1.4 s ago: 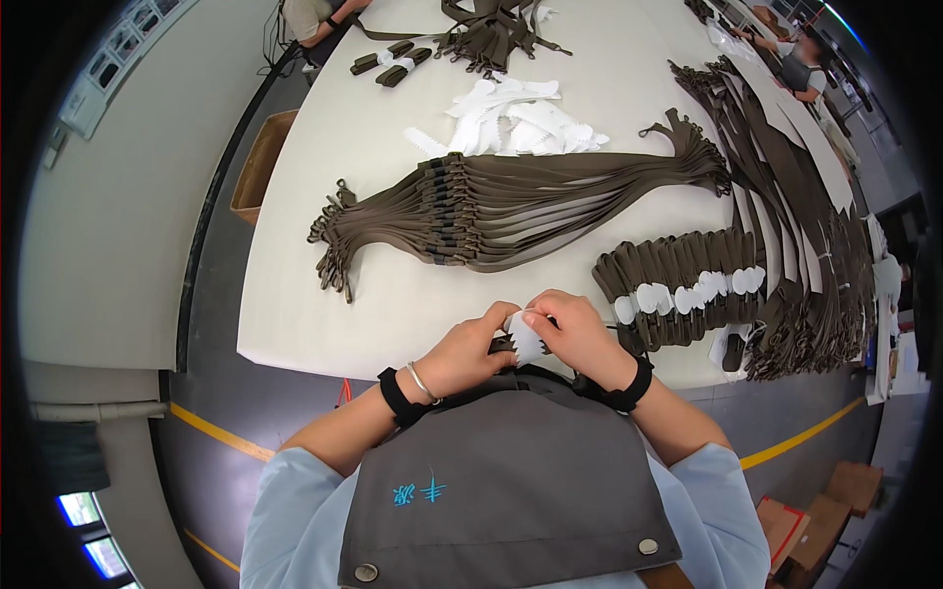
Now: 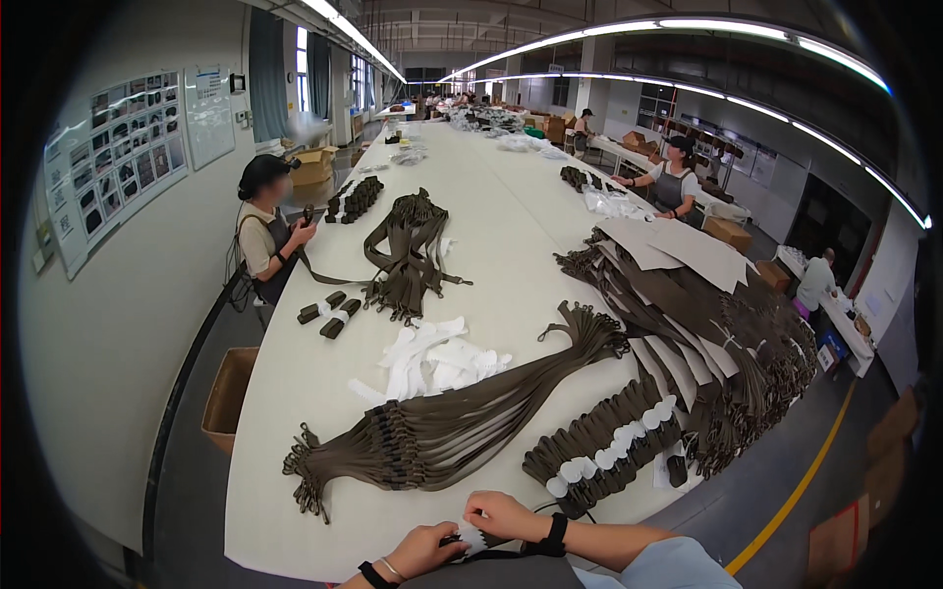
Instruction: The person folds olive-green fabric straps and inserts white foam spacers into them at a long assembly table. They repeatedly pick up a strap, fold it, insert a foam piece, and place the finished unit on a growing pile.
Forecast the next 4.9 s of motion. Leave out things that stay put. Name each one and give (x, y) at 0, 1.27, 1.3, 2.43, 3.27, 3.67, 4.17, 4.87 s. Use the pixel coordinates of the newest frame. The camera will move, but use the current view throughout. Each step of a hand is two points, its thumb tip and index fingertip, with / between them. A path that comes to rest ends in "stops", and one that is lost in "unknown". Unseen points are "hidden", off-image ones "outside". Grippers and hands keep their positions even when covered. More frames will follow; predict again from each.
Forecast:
folded olive strap with white foam wrap: (469, 540) (461, 535) (460, 535) (510, 469) (598, 420) (657, 411) (665, 409) (666, 405)
left hand: (468, 547)/(459, 529) (461, 518)/(457, 515) (460, 519)/(456, 515) (393, 354)/(372, 313) (413, 526)/(409, 508) (413, 532)/(412, 514) (407, 527)/(406, 512) (389, 501)/(386, 492)
right hand: (465, 516)/(469, 516) (466, 546)/(476, 535) (466, 546)/(475, 535) (515, 489)/(525, 474) (599, 438)/(608, 432) (648, 433)/(659, 422) (651, 438)/(661, 422) (585, 495)/(585, 488)

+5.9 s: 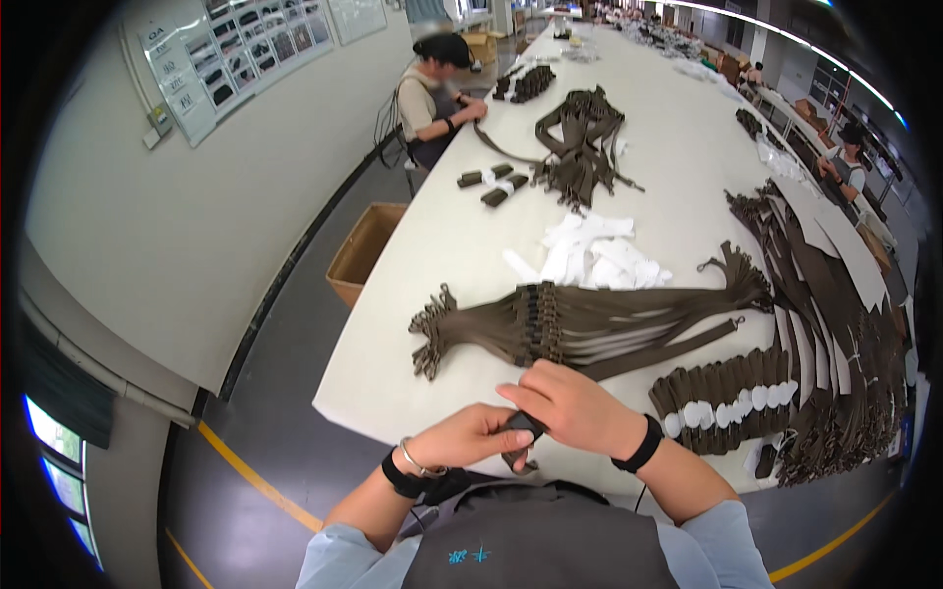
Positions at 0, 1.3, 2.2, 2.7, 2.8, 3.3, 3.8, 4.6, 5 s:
olive strap with metal hooks: (523, 428) (554, 436) (563, 454) (560, 476) (562, 470) (556, 450) (593, 405) (598, 368) (571, 363)
left hand: (524, 433)/(523, 449) (569, 459)/(557, 457) (558, 493)/(553, 432) (540, 497)/(532, 502) (542, 492)/(537, 499) (550, 446)/(550, 463) (581, 449)/(591, 426) (595, 343)/(608, 345) (549, 313)/(579, 312)
right hand: (534, 411)/(510, 388) (576, 424)/(560, 399) (550, 472)/(568, 441) (564, 485)/(568, 480) (567, 477)/(568, 472) (562, 468)/(555, 419) (589, 409)/(588, 372) (565, 415)/(564, 402) (551, 434)/(546, 406)

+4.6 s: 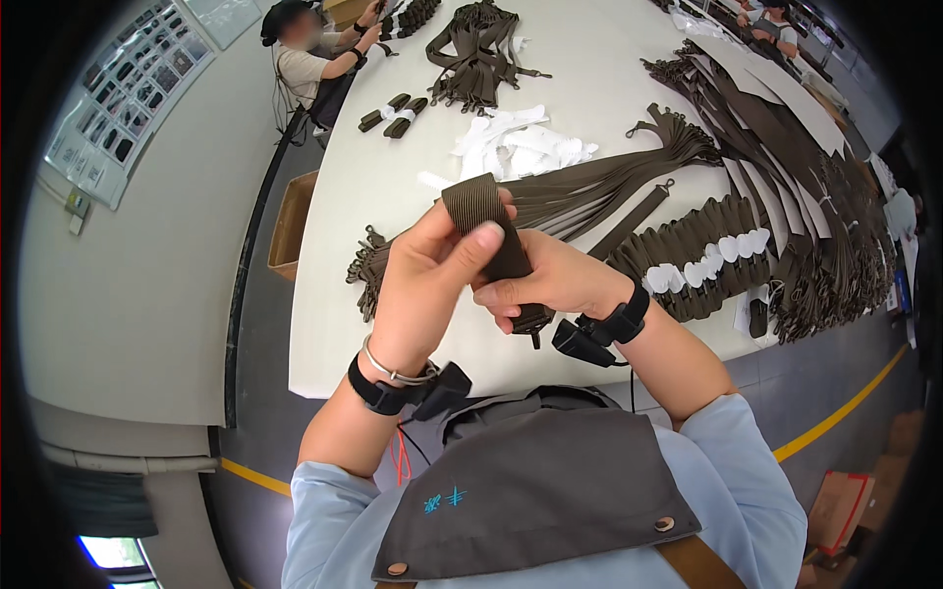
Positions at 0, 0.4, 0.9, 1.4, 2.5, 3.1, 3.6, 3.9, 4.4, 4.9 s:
olive strap with metal hooks: (497, 243) (462, 246) (449, 244) (441, 244) (529, 148) (512, 191) (488, 304) (490, 320) (497, 337) (503, 357)
left hand: (474, 214)/(500, 215) (407, 197)/(446, 187) (396, 214)/(435, 219) (372, 212)/(412, 211) (541, 289)/(546, 281) (524, 269)/(536, 270) (474, 325)/(502, 311) (466, 346)/(483, 342) (486, 352)/(489, 365) (483, 368)/(481, 389)
right hand: (479, 305)/(478, 293) (471, 330)/(463, 303) (465, 315)/(473, 299) (459, 310)/(464, 305) (498, 206)/(504, 215) (491, 239)/(492, 209) (540, 261)/(523, 243) (551, 256)/(538, 243) (565, 274)/(554, 263) (550, 327)/(540, 315)

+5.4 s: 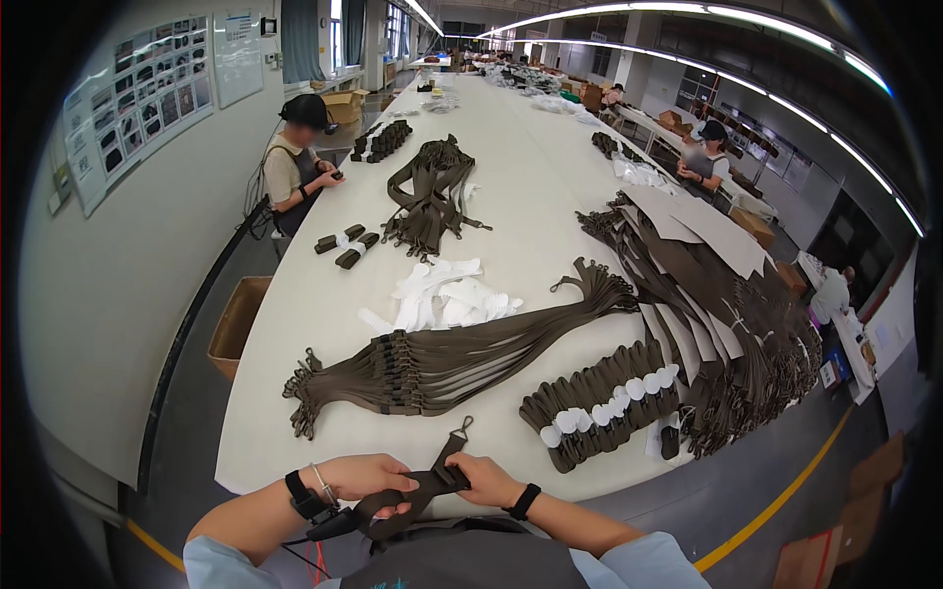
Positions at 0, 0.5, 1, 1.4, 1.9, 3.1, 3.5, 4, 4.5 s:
olive strap with metal hooks: (424, 486) (421, 483) (409, 443) (463, 373) (403, 438) (439, 445) (460, 456) (479, 391) (438, 393)
left hand: (416, 488)/(413, 501) (408, 486)/(400, 499) (426, 431)/(424, 440) (452, 410)/(455, 417) (371, 408)/(431, 435) (411, 465)/(425, 458) (437, 494)/(427, 467) (465, 460)/(447, 430) (440, 404)/(443, 336)
right hand: (451, 487)/(445, 467) (451, 482)/(444, 462) (446, 424)/(415, 434) (443, 396)/(424, 363) (448, 422)/(425, 394) (479, 406)/(475, 400) (495, 401)/(484, 396) (472, 418)/(431, 402) (432, 443)/(425, 439)

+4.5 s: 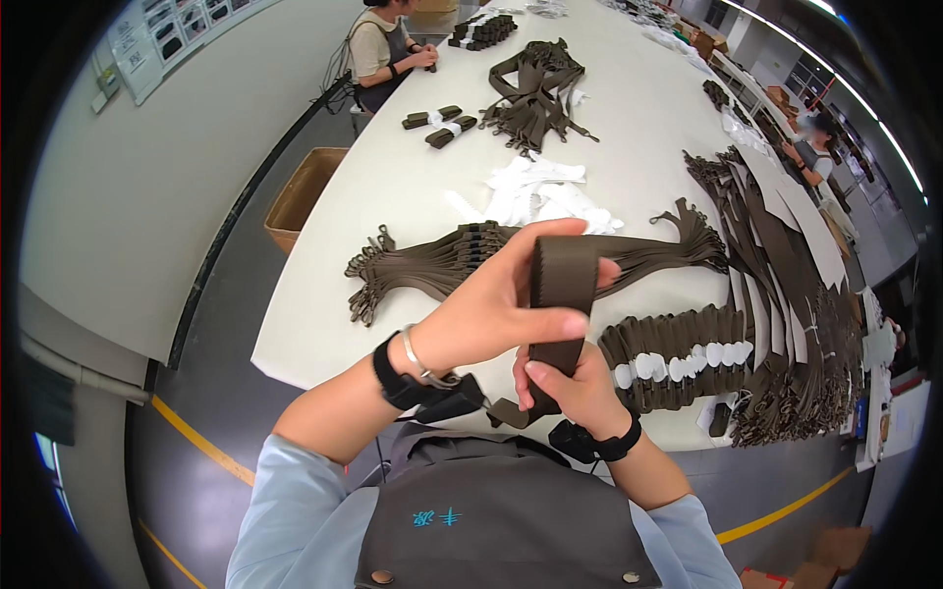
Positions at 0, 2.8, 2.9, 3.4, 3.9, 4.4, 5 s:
olive strap with metal hooks: (560, 309) (569, 284) (620, 265) (636, 299) (585, 351) (555, 354) (478, 365)
left hand: (581, 329)/(583, 242) (576, 220)/(585, 187) (568, 306)/(575, 265) (478, 391)/(494, 365) (449, 388)/(454, 376) (456, 402)/(460, 390) (452, 405)/(458, 399)
right hand: (530, 365)/(522, 358) (524, 348)/(528, 349) (581, 288)/(573, 294) (625, 286)/(624, 296) (566, 358)/(571, 366) (539, 365)/(547, 374) (476, 383)/(493, 372)

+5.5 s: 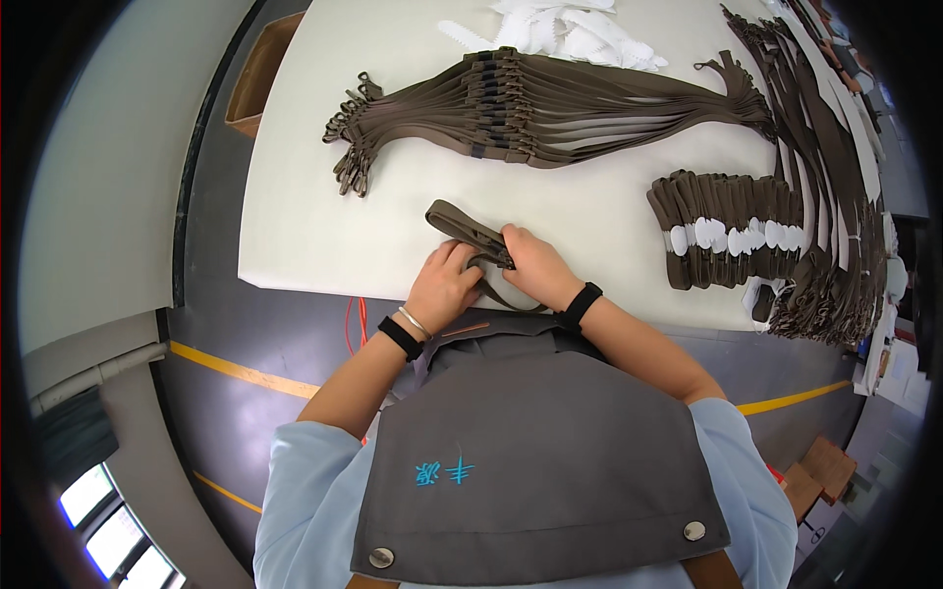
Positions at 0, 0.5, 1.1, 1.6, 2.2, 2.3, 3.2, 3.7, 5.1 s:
olive strap with metal hooks: (479, 240) (483, 248) (480, 252) (485, 246) (483, 241) (482, 239) (501, 235) (506, 235) (505, 211)
left hand: (475, 289)/(476, 275) (469, 276)/(460, 268) (458, 265)/(453, 259) (458, 265)/(451, 259) (456, 261)/(451, 248) (456, 258)/(449, 235) (494, 253)/(496, 227) (490, 248)/(492, 230) (480, 238)/(471, 224)
right hand: (507, 268)/(512, 244) (511, 267)/(523, 246) (506, 278)/(512, 246) (523, 261)/(521, 239) (522, 254)/(521, 231) (521, 252)/(520, 229) (516, 249)/(517, 228) (526, 256)/(521, 215) (648, 7)/(666, 3)

